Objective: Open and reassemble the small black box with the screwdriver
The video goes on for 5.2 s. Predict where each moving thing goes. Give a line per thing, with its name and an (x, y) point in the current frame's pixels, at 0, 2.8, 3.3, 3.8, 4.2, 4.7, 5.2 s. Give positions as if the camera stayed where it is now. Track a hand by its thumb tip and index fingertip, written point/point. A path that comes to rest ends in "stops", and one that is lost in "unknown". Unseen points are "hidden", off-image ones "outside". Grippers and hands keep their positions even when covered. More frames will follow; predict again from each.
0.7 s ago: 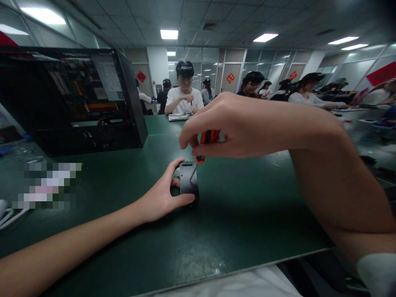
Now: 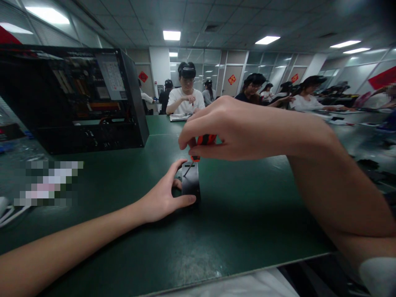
orange and black screwdriver: (196, 158) hidden (230, 231) (240, 201) (244, 207) (231, 216) (225, 200)
small black box base with green circuit board: (191, 187) (191, 217) (191, 216) (195, 213) (196, 214) (196, 212) (196, 209)
flat black box lid: (190, 181) (189, 208) (189, 208) (193, 205) (194, 205) (194, 204) (193, 202)
left hand: (197, 197)/(185, 160) (195, 230)/(197, 203) (196, 234)/(198, 202) (202, 228)/(202, 201) (202, 229)/(202, 201) (200, 225)/(202, 200) (200, 219)/(205, 196)

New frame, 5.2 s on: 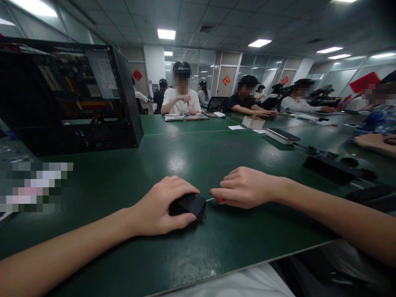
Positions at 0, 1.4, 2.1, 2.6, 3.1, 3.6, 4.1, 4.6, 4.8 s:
orange and black screwdriver: (219, 200) (212, 185) (206, 189) stops
small black box base with green circuit board: (191, 210) (194, 209) (188, 204) (257, 127) (284, 151) stops
flat black box lid: (188, 202) (192, 195) (173, 167) (185, 183) (185, 182) (191, 184) (281, 124) (289, 144) (286, 145)
left hand: (195, 220)/(200, 196) (188, 201)/(191, 188) (170, 160)/(169, 170) (182, 170)/(182, 182) (184, 181)/(183, 177) (189, 184)/(187, 183) (189, 184)/(188, 186) (186, 183)/(186, 186) (185, 184)/(186, 187)
right hand: (220, 202)/(216, 196) (215, 191)/(204, 185) (189, 226)/(178, 190) (255, 128)/(257, 116) (264, 138)/(264, 132) (193, 177)/(196, 184) (272, 126)/(272, 124) (281, 145)/(284, 143) (281, 146)/(284, 144)

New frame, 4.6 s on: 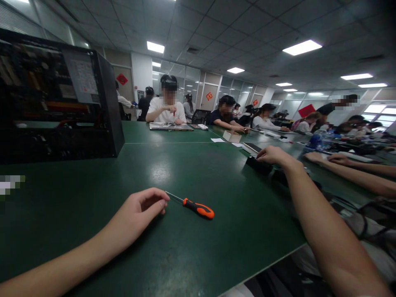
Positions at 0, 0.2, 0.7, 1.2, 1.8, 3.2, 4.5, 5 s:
flat black box lid: (261, 159) (258, 160) (255, 162) (254, 162) (250, 161) (254, 159) stops
small black box base with green circuit board: hidden hidden hidden hidden hidden hidden (289, 183) (221, 178)
flat black box lid: hidden hidden hidden hidden hidden hidden (290, 176) (221, 170)
left hand: (170, 202)/(170, 204) (169, 203)/(170, 205) (168, 204)/(170, 202) (168, 207)/(171, 209) (168, 209)/(172, 212) (170, 211)/(172, 216) (171, 210)/(173, 216) (160, 202)/(162, 185)
right hand: (255, 160)/(257, 158) (255, 160)/(257, 159) (258, 161)/(255, 159) (251, 158)/(253, 156) (247, 158)/(250, 157) (249, 156)/(251, 155) (287, 175)/(296, 171) (228, 184)/(232, 177)

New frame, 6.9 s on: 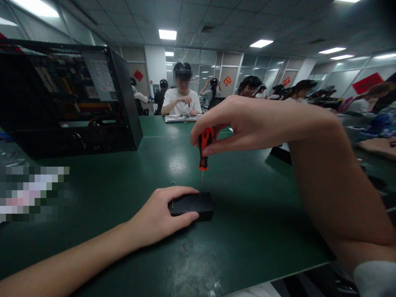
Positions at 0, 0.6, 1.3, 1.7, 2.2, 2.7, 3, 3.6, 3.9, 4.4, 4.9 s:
orange and black screwdriver: (204, 160) (203, 159) (202, 156) (207, 157) (203, 162) (203, 163) (201, 164) (198, 170) (181, 186) (174, 191) (209, 187)
left hand: (196, 215)/(199, 195) (197, 214)/(202, 194) (197, 214)/(202, 194) (194, 214)/(198, 196) (194, 216)/(197, 198) (194, 215)/(197, 197) (195, 216)/(197, 198) (192, 217)/(193, 195) (192, 219)/(192, 202) (193, 219)/(192, 202) (193, 217)/(195, 195)
right hand: (203, 155)/(194, 150) (199, 152)/(192, 147) (197, 149)/(197, 144) (204, 150)/(203, 144) (202, 155)/(203, 147) (204, 156)/(202, 148) (204, 156)/(201, 149) (204, 164)/(197, 169) (199, 167)/(191, 182) (192, 179)/(182, 192) (218, 181)/(214, 187)

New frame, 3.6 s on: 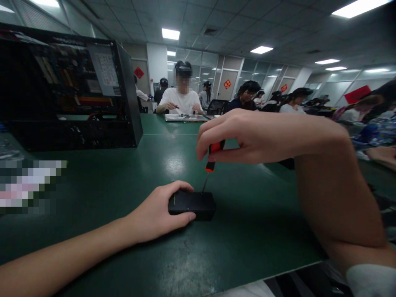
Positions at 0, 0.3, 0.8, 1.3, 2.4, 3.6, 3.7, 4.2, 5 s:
orange and black screwdriver: (211, 164) (203, 175) (198, 179) (217, 183) (230, 177) (232, 178) (231, 181) (233, 202) (227, 193)
small black box base with green circuit board: (192, 209) (192, 210) (192, 208) (191, 208) (194, 207) (191, 208) (191, 209) (202, 231) (200, 222)
flat black box lid: (192, 201) (192, 201) (191, 201) (191, 202) (194, 200) (192, 201) (192, 203) (202, 225) (200, 214)
left hand: (194, 214)/(195, 193) (194, 216)/(194, 199) (195, 216)/(193, 199) (195, 214)/(197, 193) (198, 210)/(200, 195) (196, 212)/(198, 196) (196, 213)/(198, 197) (204, 245)/(215, 218) (204, 231)/(207, 204)
right hand: (211, 161)/(204, 166) (209, 163)/(200, 178) (201, 174)/(191, 186) (224, 178)/(219, 185) (227, 187)/(234, 179) (229, 189)/(236, 178) (230, 192)/(236, 180) (233, 219)/(239, 195) (222, 209)/(226, 195)

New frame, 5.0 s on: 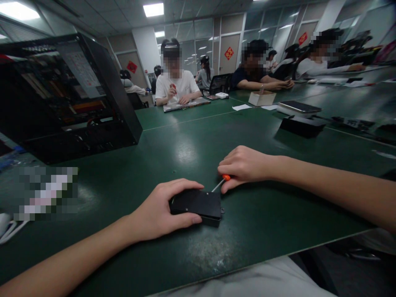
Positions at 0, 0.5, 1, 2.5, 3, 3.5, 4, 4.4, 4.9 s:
orange and black screwdriver: (226, 177) (226, 179) (230, 168) (225, 170) (218, 177) (211, 183) (217, 170) (207, 170) (207, 170)
small black box base with green circuit board: (196, 210) (196, 210) (197, 208) (196, 206) (197, 205) (196, 205) (193, 201) stops
flat black box lid: (196, 203) (195, 201) (196, 200) (194, 198) (195, 198) (194, 198) (170, 161) (166, 161) (171, 163)
left hand: (201, 219)/(204, 191) (191, 215)/(195, 193) (192, 214)/(195, 190) (192, 213)/(192, 190) (193, 212)/(193, 190) (192, 212)/(192, 190) (165, 158)/(173, 171) (162, 159)/(168, 163) (170, 167)/(170, 162)
right hand: (222, 194)/(227, 179) (225, 189)/(223, 178) (229, 177)/(228, 170) (224, 179)/(223, 170) (216, 185)/(213, 177) (217, 190)/(201, 186) (220, 175)/(207, 169) (203, 195)/(192, 172) (195, 218)/(179, 193)

